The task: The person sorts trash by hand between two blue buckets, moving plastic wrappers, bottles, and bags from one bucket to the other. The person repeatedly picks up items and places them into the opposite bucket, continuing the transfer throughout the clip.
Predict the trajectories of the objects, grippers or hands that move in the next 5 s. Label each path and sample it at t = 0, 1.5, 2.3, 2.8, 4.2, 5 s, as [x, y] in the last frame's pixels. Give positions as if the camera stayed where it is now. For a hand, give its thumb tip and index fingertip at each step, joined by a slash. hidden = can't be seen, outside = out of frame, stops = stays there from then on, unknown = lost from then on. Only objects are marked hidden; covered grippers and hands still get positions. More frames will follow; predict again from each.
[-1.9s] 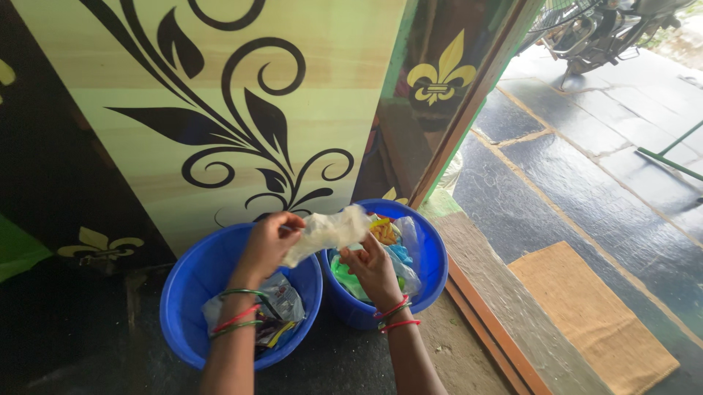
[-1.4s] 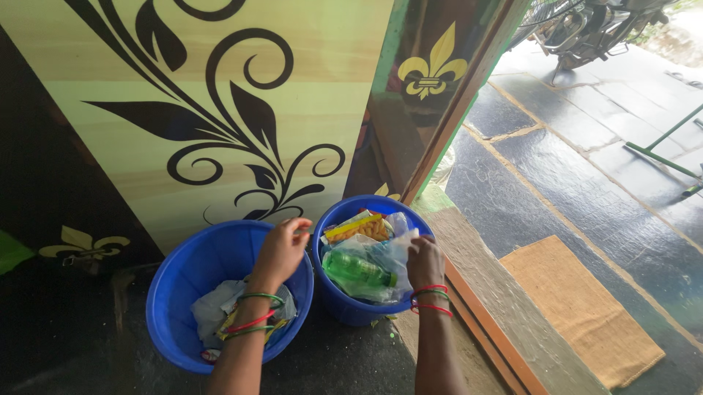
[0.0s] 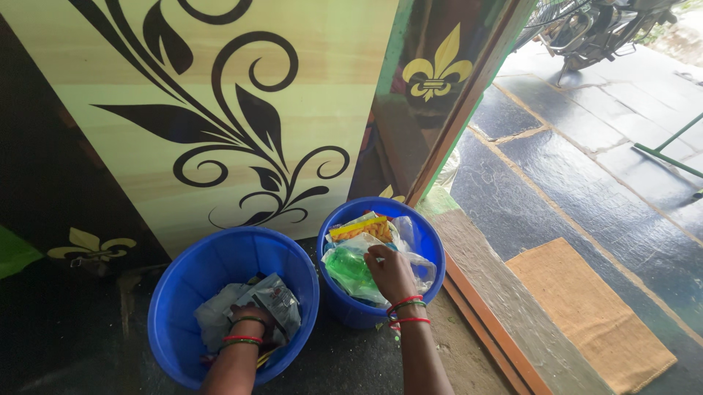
crumpled blue and multicolored wrappers: [259, 353] [399, 220] [398, 236] [385, 235] [387, 224] [387, 224]
small white and red wrapper: [275, 298] [275, 298] [275, 298] [262, 296] [269, 266] [389, 241]
left hand: [266, 338]/[266, 316] [309, 234]/[305, 226] [317, 318]/[306, 289] [270, 280]/[264, 276] [271, 270]/[273, 266] [322, 224]/[321, 218]
right hand: [366, 255]/[369, 251] [417, 235]/[413, 226] [395, 244]/[401, 262] [398, 239]/[402, 236] [382, 233]/[382, 230] [408, 242]/[421, 233]

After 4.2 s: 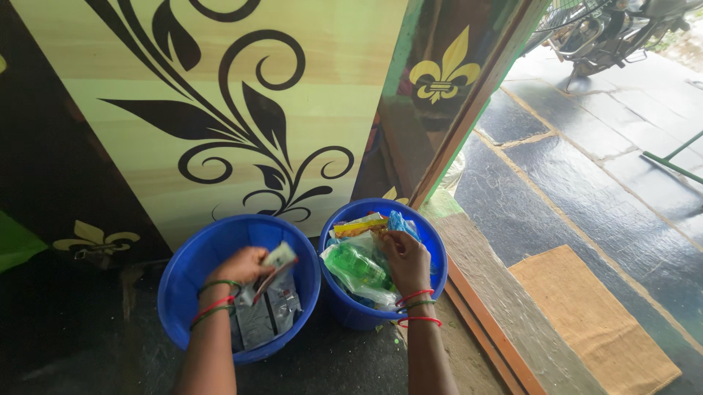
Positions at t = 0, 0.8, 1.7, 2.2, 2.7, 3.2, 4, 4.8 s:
small white and red wrapper: [272, 269] [394, 247] [356, 262] [385, 265] [385, 265] [385, 265] hidden hidden
white pouch with black and red stripe: [267, 316] [267, 316] [276, 300] [258, 291] [296, 235] [397, 228] [375, 253] [371, 257]
translucent white plastic bag: [221, 307] [221, 307] [221, 307] [221, 307] [221, 307] [221, 307] [221, 307] [254, 316]
left hand: [273, 270]/[275, 267] [326, 226]/[324, 220] [269, 315]/[264, 294] [235, 267]/[252, 263] [269, 214]/[283, 206] [351, 234]/[353, 221] [247, 270]/[247, 268] [244, 269]/[247, 271]
right hand: [386, 236]/[386, 234] [411, 246]/[425, 236] [354, 266]/[357, 266] [376, 247]/[376, 245] [393, 237]/[392, 234] [466, 231]/[465, 223] [349, 272]/[349, 260] [354, 262]/[355, 259]

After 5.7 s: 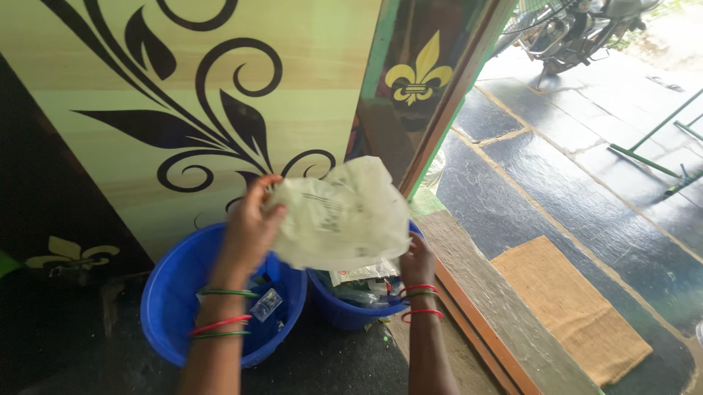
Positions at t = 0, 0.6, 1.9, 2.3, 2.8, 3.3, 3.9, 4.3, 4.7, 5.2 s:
translucent white plastic bag: [341, 215] [358, 236] [336, 231] [349, 247] [316, 257] stops
blue plastic bag: hidden hidden [272, 311] [260, 289] [333, 224] [377, 248] [357, 248] [352, 253] [358, 253] [348, 253]
yellow and white food packet: hidden [219, 295] [219, 295] [219, 295] [219, 295] [219, 295] [219, 295] [231, 302] [234, 302] [210, 273]
left hand: [281, 210]/[277, 183] [300, 238]/[301, 232] [267, 301]/[267, 284] [245, 277]/[247, 265] [297, 204]/[296, 192] [328, 221]/[316, 212] [230, 292]/[221, 286] [226, 291]/[226, 281] [230, 276]/[238, 273] [236, 234]/[250, 225]
right hand: [404, 249]/[404, 232] [333, 265]/[351, 234] [331, 283]/[340, 259] [332, 283]/[343, 257] [364, 272]/[360, 249] [390, 238]/[386, 220] [324, 272]/[333, 256] [324, 274]/[334, 257] [328, 275]/[339, 255] [353, 249]/[355, 244]

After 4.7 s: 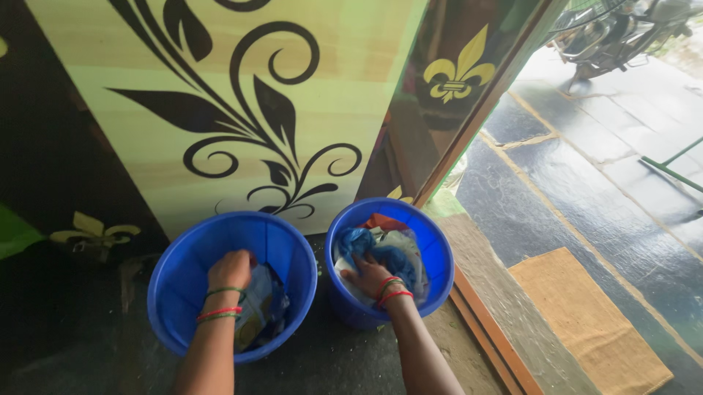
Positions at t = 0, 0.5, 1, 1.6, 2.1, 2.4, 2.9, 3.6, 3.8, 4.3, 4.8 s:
blue plastic bag: [379, 253] [372, 254] [355, 236] stops
yellow and white food packet: [256, 296] [257, 276] [392, 247] [377, 254] [368, 265] [368, 264] [368, 264] [366, 254] [343, 262] stops
yellow and white food packet: [252, 320] [252, 320] [252, 320] [252, 320] [252, 320] [257, 305] [267, 313] [302, 273] [372, 257] [384, 241] [362, 255]
left hand: [246, 265]/[254, 262] [260, 226]/[275, 218] [344, 240]/[347, 223] [263, 239]/[266, 233] [243, 289]/[238, 280] [246, 303]/[242, 293] [258, 302]/[263, 292] [261, 221]/[265, 216] [324, 227]/[327, 217] [316, 223]/[320, 218] [240, 287]/[241, 282]
right hand: [344, 272]/[356, 252] [372, 248]/[374, 243] [457, 226]/[457, 217] [346, 270]/[360, 245] [345, 284]/[354, 254] [344, 289]/[352, 255] [344, 289]/[353, 256] [354, 275]/[369, 240] [395, 248]/[405, 230] [360, 266]/[360, 239] [354, 278]/[351, 261]

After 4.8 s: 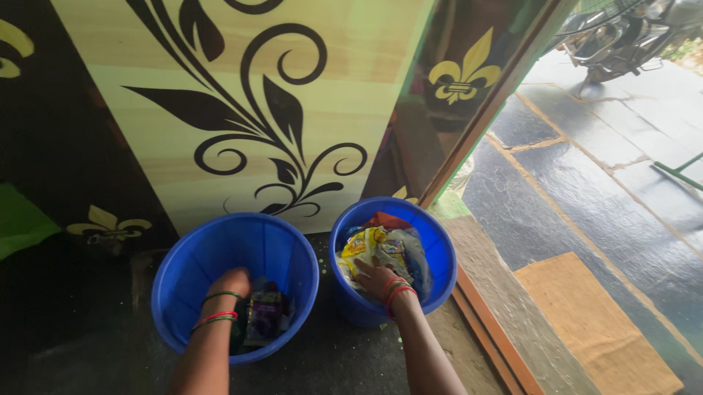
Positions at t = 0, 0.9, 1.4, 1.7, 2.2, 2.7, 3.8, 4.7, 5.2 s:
yellow and white food packet: [367, 252] [386, 230] stops
small yellow and pink sachet: [265, 315] [273, 309] [271, 307] [267, 298] [331, 222] [376, 240] [376, 253] [387, 250] [387, 250]
wide blue plastic bucket: [235, 289] [232, 294] [226, 309] [224, 289] [225, 287] [225, 287] [233, 307] [250, 296] [239, 306]
left hand: [246, 283]/[247, 279] [280, 312]/[281, 300] [283, 304]/[280, 301] [259, 292]/[266, 274] [313, 213]/[306, 191] [346, 233]/[347, 219] [288, 321]/[292, 310] [247, 281]/[243, 279] [251, 297]/[239, 285]
right hand: [358, 278]/[357, 260] [386, 245]/[388, 235] [385, 246]/[386, 235] [386, 248]/[388, 237] [401, 242]/[401, 234] [365, 259]/[367, 237] [366, 263]/[365, 259] [308, 318]/[295, 302] [287, 319]/[285, 307]

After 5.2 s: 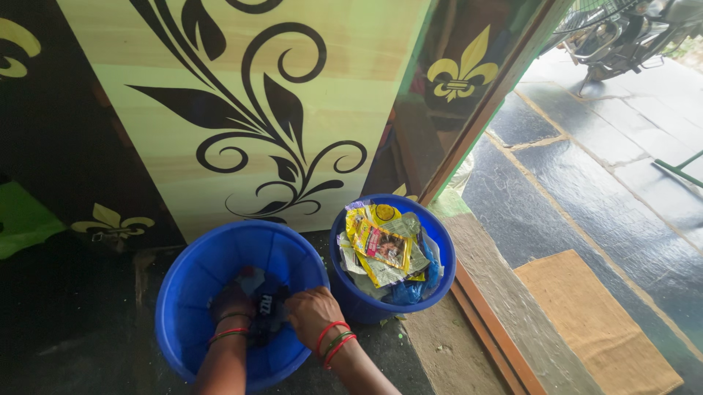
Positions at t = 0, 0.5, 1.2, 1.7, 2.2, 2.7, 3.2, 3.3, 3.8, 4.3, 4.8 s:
small clear bottle with red label: hidden hidden [262, 302] [263, 281] [377, 210] [380, 255] [382, 248] [386, 243] stops
wide blue plastic bucket: [243, 306] [251, 313] [253, 307] [252, 270] [251, 271] [251, 271] [251, 271] [251, 271] [250, 272] [257, 307] [251, 314]
left hand: [254, 298]/[242, 285] [274, 311]/[267, 292] [279, 299]/[282, 294] [265, 242]/[282, 264] [291, 256]/[281, 257] [297, 277]/[289, 270] [294, 283]/[286, 273] [293, 280]/[284, 270] [282, 281]/[275, 270] [271, 289]/[271, 278] [295, 302]/[289, 287]
right hand: [290, 319]/[288, 307] [292, 315]/[294, 312] [297, 297]/[292, 288] [291, 295]/[290, 259] [371, 236]/[396, 222] [378, 267]/[383, 261] [380, 264]/[391, 256] [385, 260]/[396, 250] [307, 307]/[301, 292] [328, 337]/[318, 337] [322, 337]/[314, 335]

